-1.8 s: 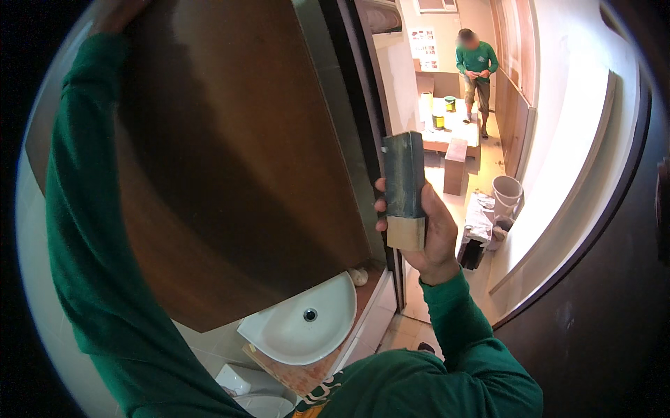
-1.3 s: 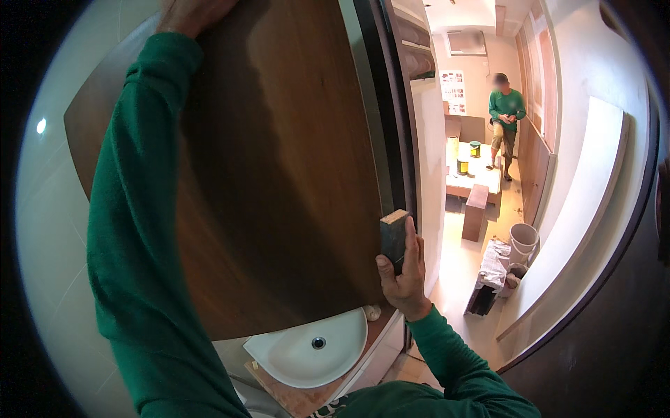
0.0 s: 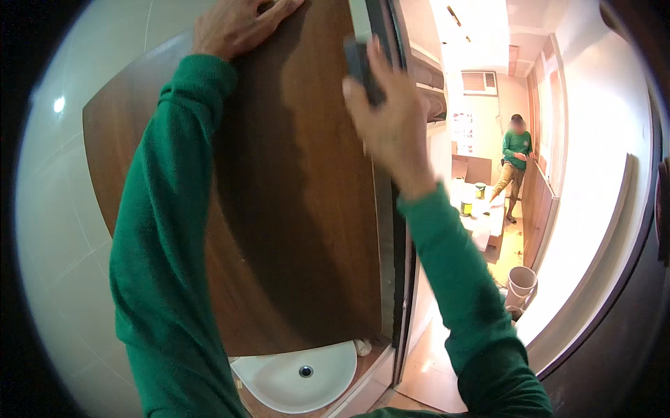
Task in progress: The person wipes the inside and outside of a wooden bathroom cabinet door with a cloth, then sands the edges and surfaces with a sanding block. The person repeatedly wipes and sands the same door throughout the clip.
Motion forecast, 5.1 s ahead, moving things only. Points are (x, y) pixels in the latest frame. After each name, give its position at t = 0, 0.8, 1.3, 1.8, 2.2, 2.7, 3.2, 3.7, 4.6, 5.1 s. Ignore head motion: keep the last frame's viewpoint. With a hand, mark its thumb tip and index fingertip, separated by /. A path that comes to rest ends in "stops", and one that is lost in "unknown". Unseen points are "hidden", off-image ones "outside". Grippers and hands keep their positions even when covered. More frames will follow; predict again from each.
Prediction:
sanding block with dark sandpaper: (363, 73) (359, 25) outside (341, 69) (317, 26) (332, 50) (346, 74) (353, 112) outside (368, 219)
brown wooden cabinet door: (262, 178) (261, 177) (258, 179) (240, 185) (236, 208) (226, 206) (246, 185) (240, 189) (249, 181) (241, 191)
left hand: outside/(266, 14) outside/(266, 13) outside/(255, 16) outside/(243, 17) (230, 3)/(225, 5) outside/(235, 9) (282, 2)/(248, 24) outside/(248, 10) outside/(264, 8) outside/(251, 4)
right hand: (353, 85)/(376, 44) (351, 37)/(371, 9) outside (328, 82)/(352, 45) (313, 47)/(342, 19) outside (333, 88)/(358, 50) (340, 114)/(366, 67) outside (355, 238)/(378, 193)

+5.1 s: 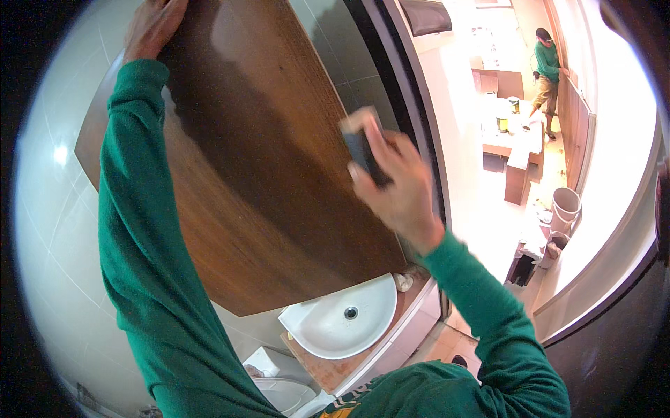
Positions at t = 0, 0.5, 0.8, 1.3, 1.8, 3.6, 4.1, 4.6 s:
sanding block with dark sandpaper: (365, 149) (331, 66) outside (323, 60) (285, 8) (405, 260) (402, 254) (398, 247)
brown wooden cabinet door: (241, 152) (235, 143) (237, 136) (235, 139) (233, 142) (255, 168) (261, 184) (268, 201)
left hand: outside outside outside outside outside/(193, 2) outside unknown
right hand: (358, 171)/(367, 120) (323, 85)/(330, 32) outside (312, 71)/(322, 20) (271, 16)/outside (394, 271)/(404, 247) (315, 91)/(332, 35) (394, 259)/(406, 232)

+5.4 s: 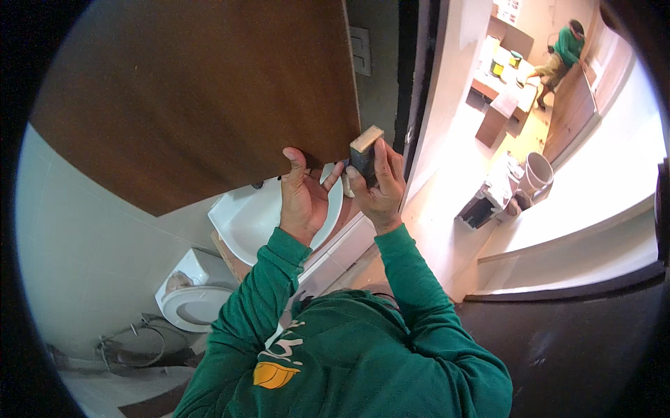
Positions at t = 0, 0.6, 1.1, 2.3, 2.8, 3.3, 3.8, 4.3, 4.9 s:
sanding block with dark sandpaper: (365, 157) (360, 98) (371, 169) (342, 82) (361, 133) (360, 171) (352, 29) (359, 102) (359, 166)
brown wooden cabinet door: (209, 78) (206, 115) (218, 104) (189, 113) (200, 110) (202, 107) (197, 100) (188, 82) (185, 80)
left hand: (287, 150)/(309, 137) (287, 145)/(308, 133) (285, 152)/(306, 137) (272, 152)/(289, 139) (279, 156)/(298, 141) (280, 156)/(296, 140) (281, 151)/(307, 140) (285, 159)/(307, 144) (281, 160)/(303, 145)
right hand: (351, 168)/(378, 137) (335, 114)/(374, 65) (353, 183)/(383, 151) (320, 89)/(367, 29) (334, 148)/(375, 110) (341, 180)/(369, 150) (314, 42)/outside (334, 121)/(376, 73) (342, 179)/(371, 148)

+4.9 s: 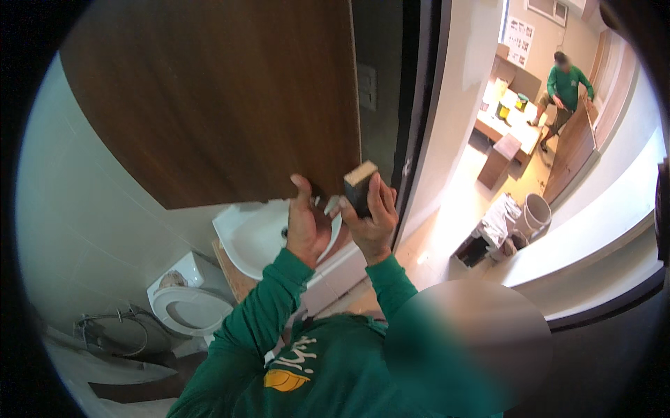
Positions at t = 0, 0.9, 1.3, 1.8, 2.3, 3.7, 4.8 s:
sanding block with dark sandpaper: (361, 189) (365, 195) (371, 16) hidden (368, 173) hidden (368, 130)
brown wooden cabinet door: (220, 89) (215, 62) (220, 26) (235, 19) (223, 24) (231, 11) (213, 21)
left hand: (293, 174)/(314, 166) (297, 176)/(320, 170) (321, 178)/(330, 173) (327, 186)/(338, 179) (318, 184)/(331, 177) (317, 189)/(328, 180) (315, 187)/(324, 180)
right hand: (345, 200)/(372, 173) (345, 201)/(375, 175) (347, 28)/outside unknown

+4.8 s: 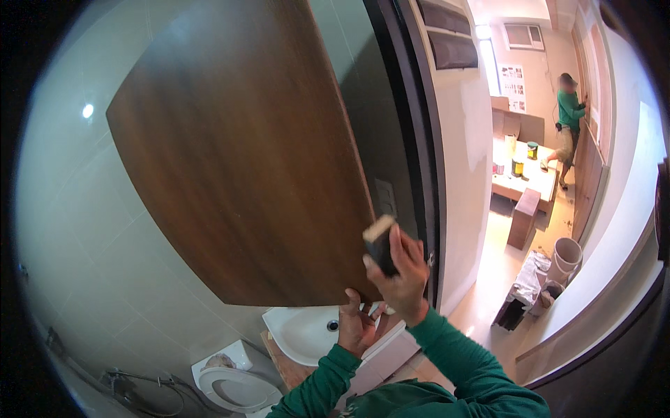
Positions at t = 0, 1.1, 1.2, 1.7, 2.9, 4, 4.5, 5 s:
sanding block with dark sandpaper: (382, 246) (318, 116) (304, 80) (290, 51) (401, 290) (407, 292) (429, 306) (446, 316)
brown wooden cabinet door: (246, 152) (228, 156) (226, 158) (229, 178) (260, 206) (267, 204) (273, 191) (243, 223)
left hand: (350, 290)/(358, 282) (340, 289)/(346, 281) (341, 288)/(348, 281) (343, 291)/(350, 283) (350, 280)/(361, 271) (349, 283)/(362, 274) (357, 286)/(367, 277) (350, 298)/(359, 295)
right hand: (370, 254)/(392, 219) (311, 131)/(342, 79) (300, 96)/(328, 49) (301, 60)/(321, 21) (384, 300)/(408, 276) (389, 305)/(413, 281) (313, 10)/outside (445, 315)/(446, 300)

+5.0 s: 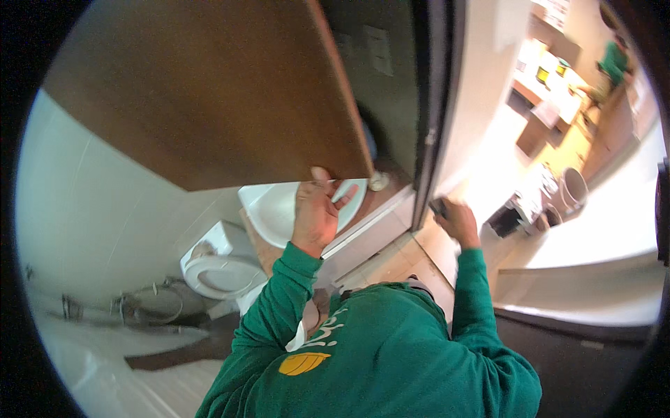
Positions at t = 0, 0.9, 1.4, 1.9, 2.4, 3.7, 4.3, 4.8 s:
sanding block with dark sandpaper: (439, 208) (405, 167) (403, 170) (399, 174) (394, 180) stops
brown wooden cabinet door: (209, 89) (297, 70) (297, 70) (297, 70) (297, 70) (241, 12) (229, 27) (210, 34)
crumpled off-white cloth: (203, 250) (203, 250) (210, 257) (182, 245) (390, 259) hidden (359, 92) (406, 242)
left hand: (324, 173)/(337, 170) (258, 278)/(260, 281) (198, 257)/(193, 268) (177, 242)/(175, 236) (386, 238)/(394, 229) (288, 163)/(326, 143) (285, 156)/(319, 138) (384, 240)/(387, 210)
right hand: (438, 208)/(442, 190) (405, 178)/(410, 178) (480, 261)/(489, 252) (381, 243)/(394, 219) (405, 219)/(384, 219) unknown

